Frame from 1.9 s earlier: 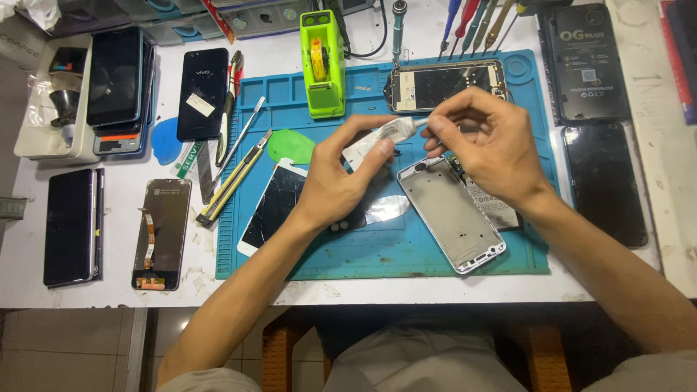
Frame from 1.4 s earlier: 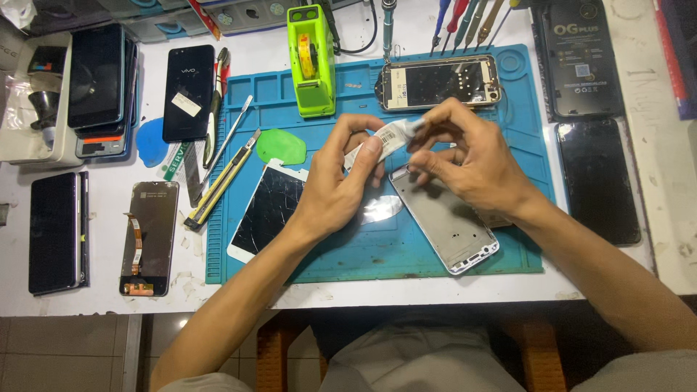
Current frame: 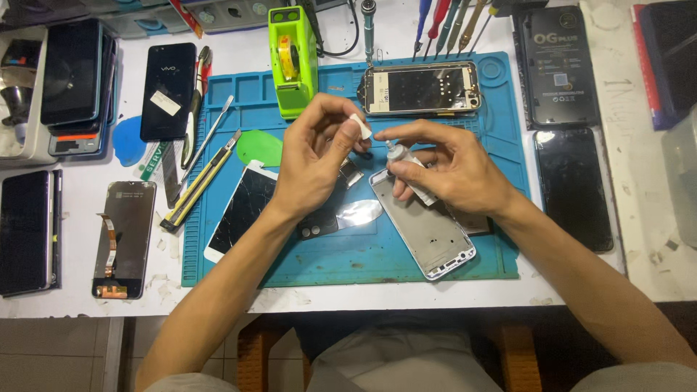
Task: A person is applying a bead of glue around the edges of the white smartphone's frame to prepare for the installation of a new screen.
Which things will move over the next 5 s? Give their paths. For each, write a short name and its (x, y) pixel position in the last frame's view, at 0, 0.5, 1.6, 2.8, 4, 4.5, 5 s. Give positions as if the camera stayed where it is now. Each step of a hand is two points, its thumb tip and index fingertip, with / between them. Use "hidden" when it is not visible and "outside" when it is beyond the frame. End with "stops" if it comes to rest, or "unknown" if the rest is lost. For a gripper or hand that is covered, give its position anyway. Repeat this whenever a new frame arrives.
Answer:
white glue tube: (414, 174) (411, 177) (416, 163) (413, 187) (502, 114) stops
small white glue cap: (360, 126) (368, 131) (380, 155) (393, 185) hidden (497, 74) (497, 74)
white smartphone frame: (423, 223) (423, 223) (423, 223) (423, 223) (423, 223) (421, 213) (392, 156)
left hand: (357, 127)/(360, 118) (360, 129)/(366, 121) (376, 146)/(369, 155) (400, 195)/(381, 194) (383, 165)/(372, 160) (384, 170)/(392, 171) (334, 119)/(344, 126)
right hand: (397, 173)/(381, 140) (396, 177)/(377, 142) (399, 170)/(388, 142) (404, 187)/(395, 190) (508, 72)/(519, 81) (430, 127)/(426, 126) (436, 113)/(450, 98)

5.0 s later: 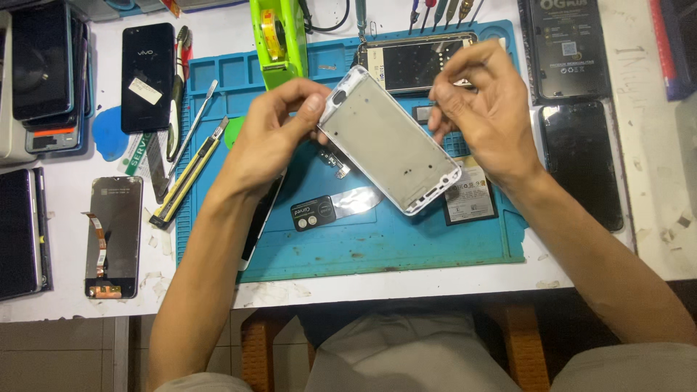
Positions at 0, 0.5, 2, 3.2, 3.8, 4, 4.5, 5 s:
white smartphone frame: (389, 140) (412, 106) (403, 132) (395, 142) (386, 160) (385, 163) (383, 168) (381, 174)
cracked screen with white bezel: (264, 212) (264, 212) (264, 212) (312, 148) (324, 159) (328, 162) (335, 172) (337, 175)
left hand: (325, 103)/(336, 110) (326, 100)/(341, 97) (203, 90)/(158, 139) (308, 123)/(344, 83) (324, 144)/(348, 92) (331, 148)/(348, 92) (344, 159)/(353, 103) (347, 164)/(352, 109)
right hand: (435, 92)/(449, 75) (394, 171)/(395, 96) (439, 106)/(365, 119) (426, 124)/(367, 117) (412, 156)/(365, 128) (412, 159)/(367, 123) (402, 165)/(363, 124) (400, 170)/(361, 127)

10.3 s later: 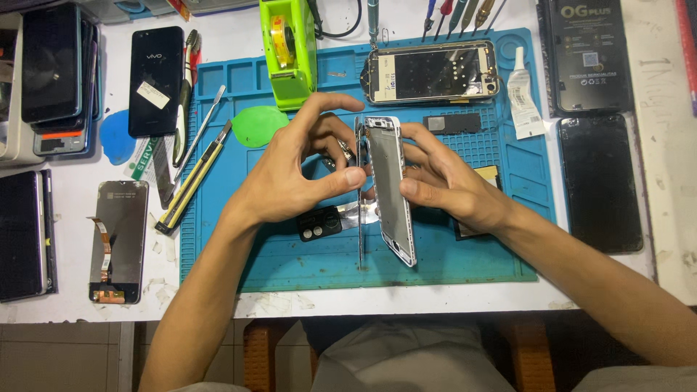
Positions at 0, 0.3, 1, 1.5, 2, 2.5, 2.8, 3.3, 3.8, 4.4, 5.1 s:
white smartphone frame: (390, 191) (389, 190) (396, 196) (395, 202) (399, 209) (391, 210) (390, 216) (374, 200) (375, 207) (375, 205) (378, 192)
cracked screen with white bezel: (359, 194) (361, 195) (381, 196) (383, 202) (384, 210) (378, 211) (380, 219) (372, 201) (372, 208) (373, 207) (377, 193)
left hand: (365, 178)/(362, 117) (367, 180)/(364, 119) (395, 186)/(370, 118) (399, 189)/(372, 120) (375, 160)/(381, 154) (370, 159)/(370, 161) (373, 171)/(367, 170) (369, 169)/(361, 174) (366, 161)/(363, 174) (366, 158)/(370, 154) (358, 148)/(364, 148)
right hand: (402, 191)/(375, 141) (400, 191)/(374, 138) (396, 197)/(372, 150) (394, 207)/(368, 156) (395, 203)/(356, 175) (387, 205)/(350, 189) (385, 221)/(346, 202) (388, 216)/(354, 214) (390, 216)/(365, 220) (393, 211)/(371, 211) (393, 199)/(366, 197)

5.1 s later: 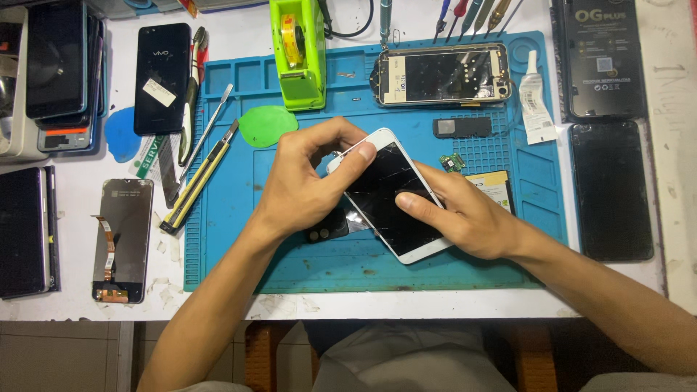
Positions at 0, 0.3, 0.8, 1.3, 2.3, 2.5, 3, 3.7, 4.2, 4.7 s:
white smartphone frame: (391, 196) (391, 197) (390, 204) (400, 175) (399, 180) (405, 175) (404, 169) (403, 141) (429, 113) (430, 110)
cracked screen with white bezel: (390, 197) (389, 197) (389, 204) (400, 175) (399, 180) (405, 175) (404, 169) (403, 141) (429, 113) (430, 110)
left hand: (372, 151)/(379, 151) (373, 151)/(380, 157) (370, 153)/(370, 167) (362, 145)/(368, 161) (357, 139)/(366, 170) (363, 137)/(373, 160) (372, 145)/(372, 149) (302, 93)/(321, 138) (391, 169)/(380, 192) (392, 177)/(381, 189)
right hand: (405, 203)/(377, 200) (406, 204)/(378, 197) (402, 211)/(374, 205) (407, 177)/(380, 169) (402, 182)/(379, 176) (409, 174)/(383, 168) (417, 169)/(390, 167) (411, 185)/(388, 160) (426, 159)/(413, 126) (423, 162)/(408, 132)

